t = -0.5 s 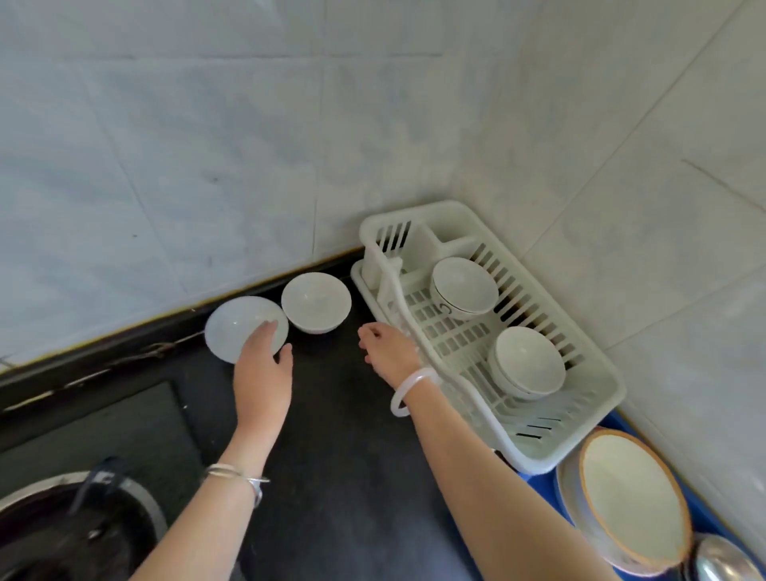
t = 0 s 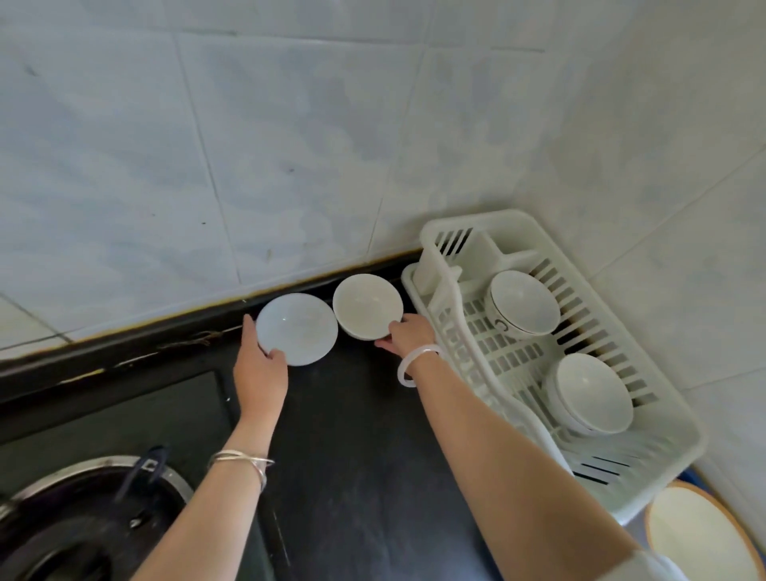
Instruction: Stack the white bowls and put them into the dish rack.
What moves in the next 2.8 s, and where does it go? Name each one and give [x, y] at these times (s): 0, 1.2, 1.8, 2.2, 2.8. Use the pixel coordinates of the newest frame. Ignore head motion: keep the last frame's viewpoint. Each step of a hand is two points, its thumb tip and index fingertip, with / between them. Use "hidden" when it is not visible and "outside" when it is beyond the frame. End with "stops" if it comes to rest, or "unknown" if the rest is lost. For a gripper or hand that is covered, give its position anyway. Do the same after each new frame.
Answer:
bluish-white bowl: [297, 328] [301, 341] [373, 320] [525, 327] [524, 368]
cream-white bowl: [367, 307] [300, 324] [375, 300] [532, 311] [530, 356]
left hand: [272, 351]/[243, 314] [264, 330]/[263, 318] [331, 295]/[334, 275] [482, 297]/[488, 281] [507, 328]/[510, 331]
right hand: [390, 330]/[389, 328] [336, 336]/[341, 320] [416, 295]/[421, 298] [574, 310]/[554, 317] [556, 364]/[545, 378]

